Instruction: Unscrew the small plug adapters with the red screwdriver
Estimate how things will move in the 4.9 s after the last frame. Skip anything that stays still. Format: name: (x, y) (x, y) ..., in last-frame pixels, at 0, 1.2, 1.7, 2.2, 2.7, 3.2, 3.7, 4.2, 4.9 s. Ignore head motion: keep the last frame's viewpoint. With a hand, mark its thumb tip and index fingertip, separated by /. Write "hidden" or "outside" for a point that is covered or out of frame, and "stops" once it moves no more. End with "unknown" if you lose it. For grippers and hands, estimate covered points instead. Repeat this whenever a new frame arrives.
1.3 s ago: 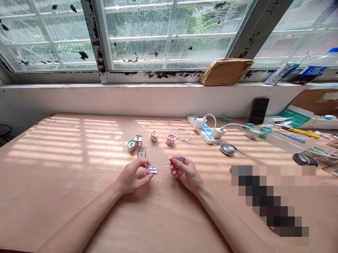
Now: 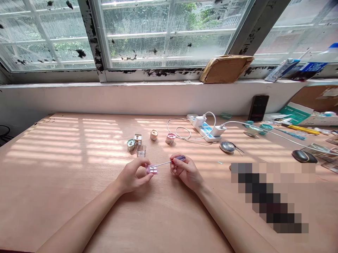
red and purple screwdriver: (172, 161) (172, 161) (174, 161) (179, 158) stops
pink square sharpener top: (152, 170) (153, 171) (152, 171) (152, 171) (151, 178) (150, 177) stops
left hand: (151, 173)/(151, 168) (151, 173)/(155, 168) (151, 174)/(156, 169) (151, 173)/(155, 170) (152, 177)/(153, 179) (152, 176)/(151, 178) (151, 177)/(153, 177) stops
right hand: (173, 159)/(171, 159) (173, 159)/(172, 159) (176, 158)/(175, 159) (180, 155)/(179, 156) stops

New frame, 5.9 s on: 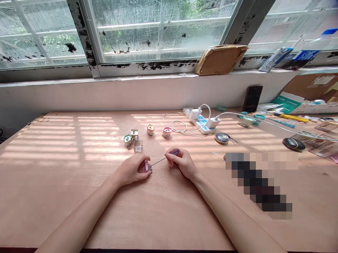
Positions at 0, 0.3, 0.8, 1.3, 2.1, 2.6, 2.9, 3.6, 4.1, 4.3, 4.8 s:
red and purple screwdriver: (167, 157) (167, 157) (166, 157) (166, 157) (167, 160) (167, 159) (175, 152) (178, 154) (178, 154) (178, 151) (178, 146)
left hand: (147, 171)/(150, 162) (149, 171)/(150, 167) (149, 171)/(151, 170) (148, 170)/(149, 166) (149, 170)/(150, 167) (149, 170)/(150, 169) (149, 167)/(152, 165) (150, 169)/(155, 169) (151, 169)/(154, 168) (149, 168)/(151, 166) (150, 169)/(148, 167)
right hand: (165, 154)/(167, 156) (165, 154)/(167, 157) (164, 153)/(168, 157) (164, 153)/(167, 157) (163, 156)/(173, 162) (163, 154)/(173, 161) (173, 145)/(178, 156) (176, 146)/(184, 158) (177, 146)/(184, 157) (178, 144)/(183, 155) (177, 144)/(180, 145)

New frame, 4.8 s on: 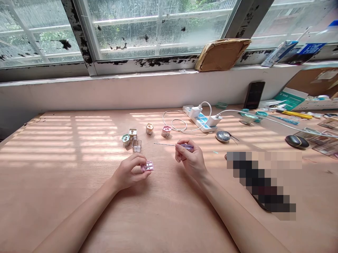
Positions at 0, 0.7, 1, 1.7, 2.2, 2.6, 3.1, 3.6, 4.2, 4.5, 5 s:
red and purple screwdriver: (177, 145) (170, 158) (167, 159) (165, 160) (166, 161) (167, 162) (169, 164) (165, 163) stops
pink square sharpener top: (147, 167) (151, 179) (152, 179) (151, 180) (151, 181) (151, 180) (151, 183) (149, 181) (144, 173) (143, 170) (142, 169)
left hand: (149, 170)/(147, 168) (153, 184)/(151, 180) (153, 185)/(153, 181) (154, 185)/(152, 181) (154, 186)/(152, 182) (154, 186)/(152, 181) (155, 188)/(155, 185) (152, 184)/(154, 182) (145, 179)/(150, 169) (145, 176)/(148, 167) (144, 175)/(148, 165)
right hand: (176, 144)/(179, 145) (170, 148)/(172, 154) (166, 150)/(168, 156) (164, 151)/(166, 157) (164, 154)/(167, 159) (167, 155)/(168, 161) (162, 157)/(174, 164) (160, 156)/(163, 152) (163, 155)/(169, 162) (164, 158)/(166, 161) (164, 161)/(167, 162)

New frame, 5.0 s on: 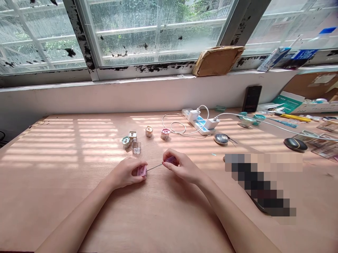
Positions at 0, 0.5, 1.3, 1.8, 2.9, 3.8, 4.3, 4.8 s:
red and purple screwdriver: (164, 164) (163, 164) (163, 164) (163, 165) (167, 160) (172, 152) (173, 150) (173, 149)
pink square sharpener top: (142, 171) (142, 170) (142, 171) (141, 171) (140, 169) (140, 159) (127, 143) (137, 147)
left hand: (143, 176)/(147, 166) (143, 176)/(147, 166) (142, 177)/(146, 166) (143, 176)/(147, 166) (144, 173)/(144, 164) (139, 161)/(142, 155) (130, 146)/(127, 139) (140, 150)/(138, 149)
right hand: (163, 162)/(166, 164) (163, 163)/(166, 163) (162, 162)/(167, 166) (162, 163)/(165, 165) (165, 153)/(169, 163) (173, 145)/(174, 156) stops

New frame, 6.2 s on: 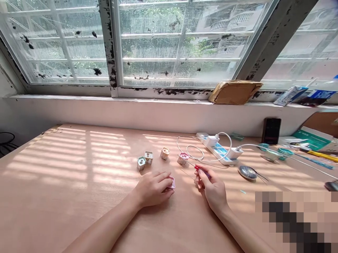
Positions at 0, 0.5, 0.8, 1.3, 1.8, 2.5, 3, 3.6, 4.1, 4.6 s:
red and purple screwdriver: (196, 168) (182, 157) (180, 157) (179, 162) (183, 178) (200, 177) (186, 181) (185, 184) (187, 183) (194, 177)
pink square sharpener top: (172, 183) (172, 181) (165, 173) (152, 162) (148, 161) stops
clear square container: (169, 187) hidden hidden hidden hidden (149, 167) stops
beige hexagonal sharpener top: (165, 151) (165, 151) (163, 153) (160, 160) (158, 167) (168, 184) (167, 185) (170, 187) stops
clear hexagonal container: (164, 156) (164, 156) (163, 158) (160, 166) (157, 173) (165, 188) (165, 190) (165, 188) (165, 186) (164, 185)
left hand: (171, 188)/(174, 184) (171, 186)/(175, 181) (164, 177)/(168, 173) (149, 166)/(153, 159) (156, 173)/(160, 165) (167, 192)/(170, 178) (165, 195)/(171, 179) (166, 197)/(172, 177) (165, 193)/(173, 180) (164, 191)/(172, 176)
right hand: (197, 169)/(195, 165) (180, 159)/(179, 155) (179, 159)/(177, 155) (181, 164)/(177, 162) (186, 179)/(179, 176) (203, 177)/(195, 173) (190, 183)/(184, 179) (187, 186)/(182, 184) (191, 184)/(189, 186) (198, 177)/(196, 176)

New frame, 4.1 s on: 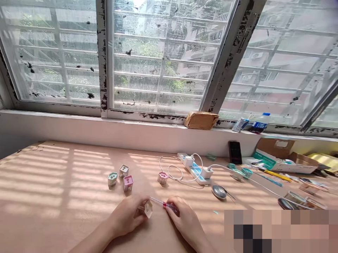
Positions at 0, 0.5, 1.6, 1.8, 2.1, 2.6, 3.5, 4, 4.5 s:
red and purple screwdriver: (165, 204) (170, 198) (164, 222) (169, 219) (170, 216) (177, 212) (171, 216) stops
beige hexagonal sharpener top: (148, 208) (148, 208) (154, 213) (160, 212) (162, 213) (160, 212) (162, 215) (165, 210) (165, 209)
clear hexagonal container: (144, 209) (143, 208) (145, 213) (144, 208) (144, 209) (145, 210) (144, 205) (140, 199) (140, 195)
left hand: (143, 217)/(151, 201) (142, 215)/(150, 197) (147, 221)/(152, 203) (146, 217)/(149, 197) (146, 219)/(148, 203) (146, 218)/(150, 204) (146, 211)/(145, 199) (143, 203)/(145, 193) (140, 200)/(141, 195)
right hand: (168, 205)/(167, 208) (172, 197)/(172, 197) (155, 222)/(154, 207) (160, 217)/(161, 211) (163, 210)/(169, 226) (169, 204)/(177, 222) (166, 215)/(172, 223) (168, 208)/(174, 216) (174, 216)/(167, 208)

